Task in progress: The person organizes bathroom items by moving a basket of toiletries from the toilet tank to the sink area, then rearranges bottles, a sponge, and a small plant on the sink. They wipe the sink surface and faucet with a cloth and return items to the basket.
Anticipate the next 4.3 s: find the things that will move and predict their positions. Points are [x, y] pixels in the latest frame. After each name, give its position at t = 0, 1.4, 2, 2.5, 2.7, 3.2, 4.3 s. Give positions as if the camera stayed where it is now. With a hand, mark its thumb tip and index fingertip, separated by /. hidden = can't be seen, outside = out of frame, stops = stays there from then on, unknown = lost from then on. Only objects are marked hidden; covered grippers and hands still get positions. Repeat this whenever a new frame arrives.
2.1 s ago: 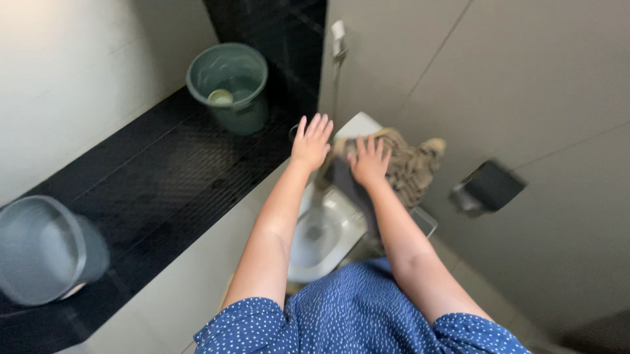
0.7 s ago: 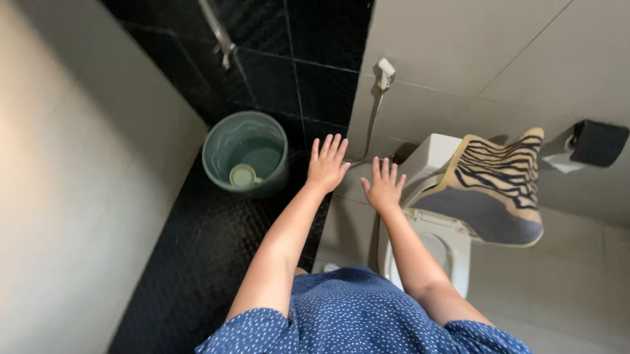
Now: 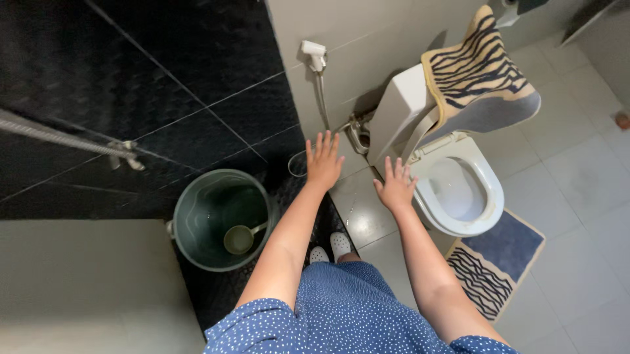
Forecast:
zebra-striped contour toilet mat: [477, 84] [477, 84] [477, 84] [477, 84] [477, 84] [477, 84] [503, 70]
white plastic toiletry basket: hidden [363, 130] [353, 140] [342, 162] [337, 168] [351, 144] [436, 31]
left hand: [342, 158]/[336, 134] [338, 154]/[335, 143] [334, 160]/[330, 153] [327, 156]/[321, 149] [327, 153]/[321, 145] [346, 118]/[345, 98] [392, 66]/[381, 56]
right hand: [375, 183]/[389, 158] [350, 155]/[352, 144] [351, 156]/[362, 152] [351, 179]/[357, 169] [348, 186]/[351, 175] [365, 179]/[372, 162] [462, 95]/[472, 89]

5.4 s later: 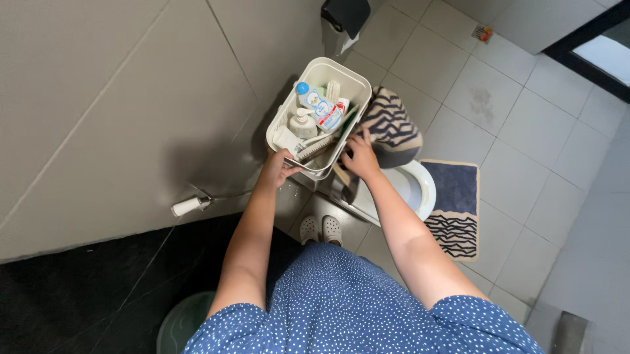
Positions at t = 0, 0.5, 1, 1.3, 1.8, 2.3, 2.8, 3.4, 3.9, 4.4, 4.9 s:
wooden scrub brush: [316, 148] [316, 148] [316, 148] [313, 138] [309, 121] [267, 85] [262, 83] [272, 89] [261, 88] [260, 84] [275, 78]
clear bottle with blue cap: [320, 106] [320, 106] [320, 106] [320, 106] [320, 106] [307, 97] [346, 73] [315, 153] [320, 158] stops
pale green cup: [319, 92] [319, 92] [319, 92] [319, 92] [319, 92] [319, 92] [319, 92] [319, 92] [305, 95] [301, 94] [306, 98]
left hand: [290, 156]/[275, 137] [293, 154]/[269, 140] [292, 141]/[250, 121] [295, 134]/[283, 101] [316, 133]/[302, 98] [287, 96]/[274, 82] [280, 95]/[268, 81] [290, 100]/[277, 85] [280, 99]/[265, 83] [280, 96]/[265, 80] [295, 89]/[282, 74]
right hand: [347, 154]/[347, 141] [350, 147]/[353, 130] [355, 128]/[363, 113] [310, 164]/[305, 152] [322, 136]/[314, 111] [324, 119]/[320, 86] [351, 86]/[358, 71] [324, 142]/[322, 142] [320, 109]/[320, 102] [321, 100]/[316, 95] [318, 96]/[318, 88]

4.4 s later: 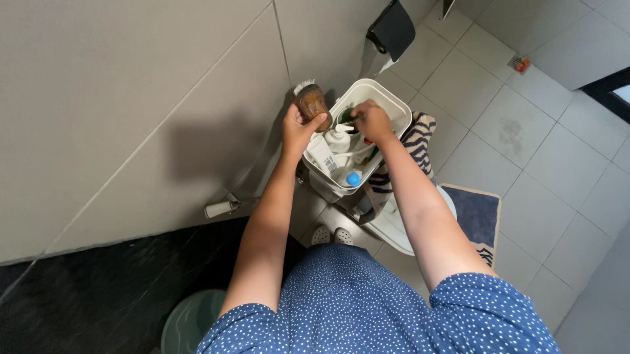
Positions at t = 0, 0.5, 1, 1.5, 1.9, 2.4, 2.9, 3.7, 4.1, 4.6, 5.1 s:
wooden scrub brush: [312, 105] [327, 100] [385, 88] [596, 185] outside outside outside outside outside outside outside
grey rectangular sponge: hidden hidden [445, 106] outside outside outside outside outside outside outside outside
left hand: [323, 115]/[310, 98] [339, 110]/[328, 94] [388, 88]/[385, 75] [601, 204]/[597, 189] outside outside outside outside outside outside outside
right hand: [358, 121]/[354, 115] [357, 117]/[358, 110] [467, 116]/[476, 103] outside outside outside outside outside outside outside outside

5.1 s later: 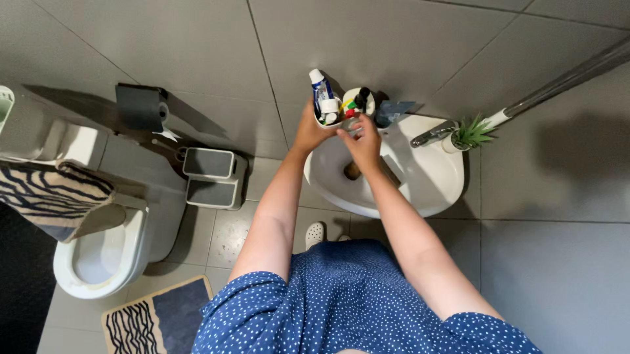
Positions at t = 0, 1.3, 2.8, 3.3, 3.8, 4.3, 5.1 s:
white toothbrush cup: [328, 115] [355, 156] [145, 172] outside outside outside outside
bunch of toothbrushes and toothpaste: [329, 101] [451, 129] [158, 134] outside outside outside outside
left hand: [341, 128]/[323, 97] [370, 161]/[382, 150] [197, 159]/[140, 138] [17, 196]/outside outside outside outside
right hand: [339, 133]/[354, 119] [442, 128]/[454, 120] [154, 163]/[156, 125] outside outside outside outside

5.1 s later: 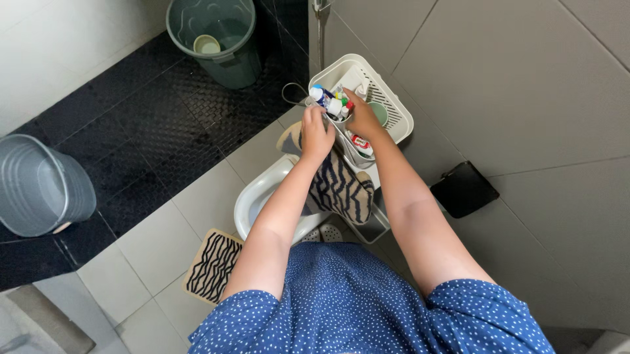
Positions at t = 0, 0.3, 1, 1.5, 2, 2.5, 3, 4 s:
white toothbrush cup: [338, 116] [346, 135] [364, 177] hidden hidden hidden hidden hidden
left hand: [330, 126]/[324, 110] [366, 134]/[381, 112] [570, 350]/[618, 348] outside outside outside outside outside/[609, 329]
right hand: [347, 126]/[344, 89] [370, 135]/[379, 107] [562, 353]/[607, 353] outside outside outside outside outside

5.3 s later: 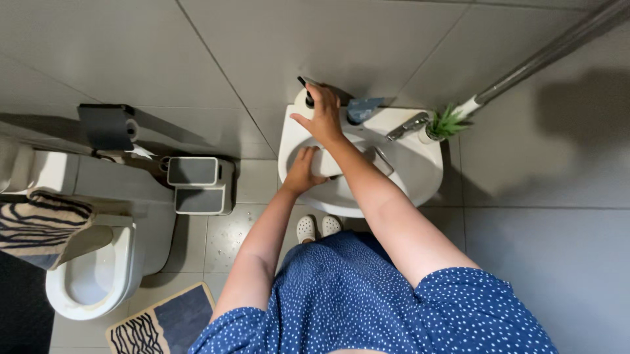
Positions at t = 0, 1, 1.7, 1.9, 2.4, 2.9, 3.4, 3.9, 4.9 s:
grey rectangular sponge: [381, 161] [390, 162] [409, 112] [404, 120] [381, 144] [394, 149] [379, 148] [362, 138] [357, 140]
white oval tray: [328, 162] [350, 148] [369, 145] [367, 148] [359, 153] [361, 153] [351, 166] [351, 162] [352, 154]
left hand: [326, 182]/[318, 148] [341, 168]/[329, 137] [359, 166]/[351, 132] [357, 167]/[350, 133] [355, 171]/[342, 140] [356, 174]/[342, 142] [339, 143]/[359, 153] [350, 138]/[371, 147] [348, 133]/[355, 128]
right hand: [291, 118]/[308, 85] [394, 164]/[390, 159] [424, 111]/[413, 110] [419, 120]/[414, 112] [394, 142]/[400, 119] [380, 157]/[396, 152] [369, 153]/[388, 146] [354, 151]/[361, 131] [357, 142]/[355, 135]

